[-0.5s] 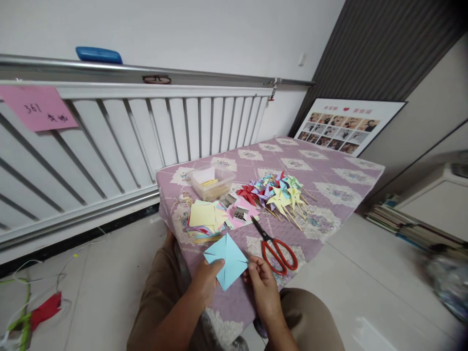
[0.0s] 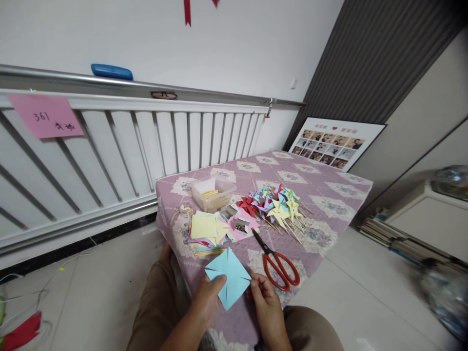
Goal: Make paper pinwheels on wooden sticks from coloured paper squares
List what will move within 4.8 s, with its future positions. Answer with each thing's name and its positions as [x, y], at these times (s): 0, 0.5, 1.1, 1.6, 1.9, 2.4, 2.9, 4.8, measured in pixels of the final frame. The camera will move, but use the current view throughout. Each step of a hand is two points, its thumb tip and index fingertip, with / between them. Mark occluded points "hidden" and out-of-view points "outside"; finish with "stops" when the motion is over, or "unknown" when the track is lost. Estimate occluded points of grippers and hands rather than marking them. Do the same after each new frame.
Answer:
light blue paper square: [228, 276] [224, 275] [225, 274] [228, 272] [227, 273] [229, 274] [229, 275] [240, 288]
right hand: [251, 278]/[249, 276] [251, 277]/[250, 277] [234, 300]/[230, 289] [233, 291]/[231, 296] [234, 284]/[233, 293] [235, 282]/[235, 293] [236, 283]/[236, 293] [240, 288]/[237, 285]

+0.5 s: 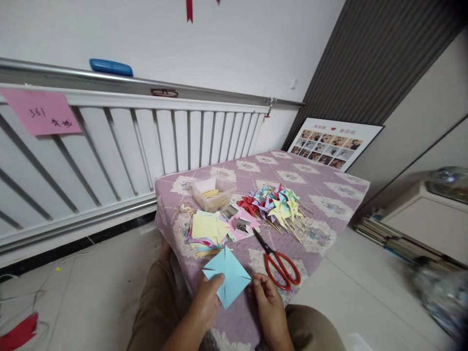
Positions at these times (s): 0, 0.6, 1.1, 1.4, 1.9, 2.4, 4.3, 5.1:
light blue paper square: [227, 275] [227, 275] [230, 273] [230, 273] [232, 274] [232, 275] [243, 289] [248, 247]
left hand: [226, 272]/[226, 267] [228, 273]/[227, 268] [231, 276]/[228, 275] [233, 276]/[231, 274] [234, 278]/[230, 278] [236, 281]/[231, 273] [233, 281]/[229, 274] [251, 250]/[248, 252]
right hand: [253, 277]/[252, 277] [236, 300]/[232, 289] [236, 292]/[233, 297] [237, 284]/[235, 294] [238, 283]/[238, 293] [238, 283]/[238, 294] [243, 288]/[240, 285] [249, 247]/[244, 247]

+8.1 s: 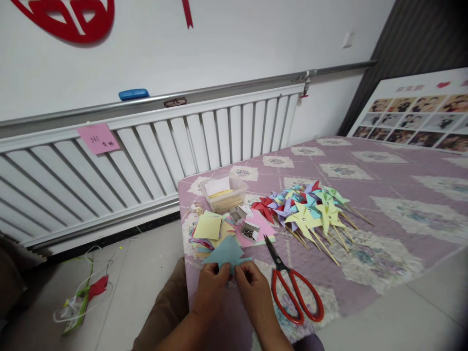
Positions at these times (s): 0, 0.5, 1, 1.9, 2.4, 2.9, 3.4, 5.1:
light blue paper square: [227, 256] [229, 261] [232, 275] [243, 264] [237, 263] [216, 253] [223, 263] [235, 265]
left hand: [229, 264]/[229, 273] [227, 265]/[228, 272] [225, 279]/[230, 284] [240, 267]/[238, 258] [233, 261]/[232, 256] [214, 253]/[213, 246] [224, 261]/[222, 252] [235, 271]/[233, 265]
right hand: [235, 266]/[237, 276] [246, 255]/[245, 251] [229, 277]/[224, 267] [242, 264]/[238, 255] [239, 263]/[235, 256] [234, 275]/[229, 262] [233, 279]/[227, 269] [240, 271]/[242, 281]

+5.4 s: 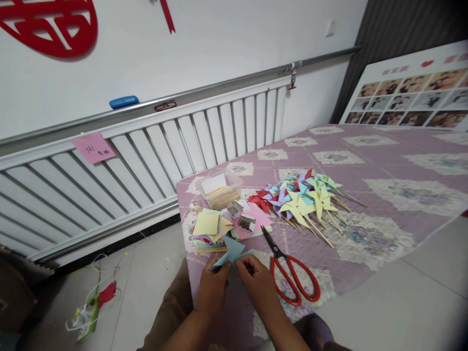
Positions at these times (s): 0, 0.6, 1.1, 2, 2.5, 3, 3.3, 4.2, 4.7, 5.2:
light blue paper square: [232, 255] [232, 257] [230, 255] [219, 275] [222, 280] [221, 283] [221, 284] [229, 279] stops
left hand: [231, 261]/[230, 260] [232, 262]/[230, 257] [227, 258]/[228, 257] [216, 276]/[219, 269] [215, 281]/[216, 280] [215, 284]/[221, 284] [217, 286]/[220, 287] [225, 284]/[229, 286] [225, 284]/[231, 286] [229, 282]/[239, 278]
right hand: [237, 260]/[239, 270] [237, 261]/[239, 271] [241, 258]/[241, 265] [238, 287]/[228, 282] [239, 291]/[229, 286] [239, 297]/[228, 291] [237, 297]/[229, 296] [234, 279]/[239, 287] [235, 281]/[239, 287] [235, 279]/[236, 245]

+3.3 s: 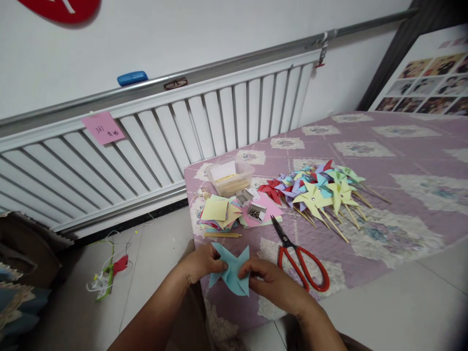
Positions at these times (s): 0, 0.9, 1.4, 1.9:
light blue paper square: [231, 268] [239, 264] stops
left hand: [227, 269]/[230, 271] [234, 269]/[239, 270] [234, 269]/[240, 270] [239, 267]/[248, 264]
right hand: [247, 281]/[239, 280] [244, 265]/[249, 273] [244, 266]/[249, 272] [244, 264]/[247, 233]

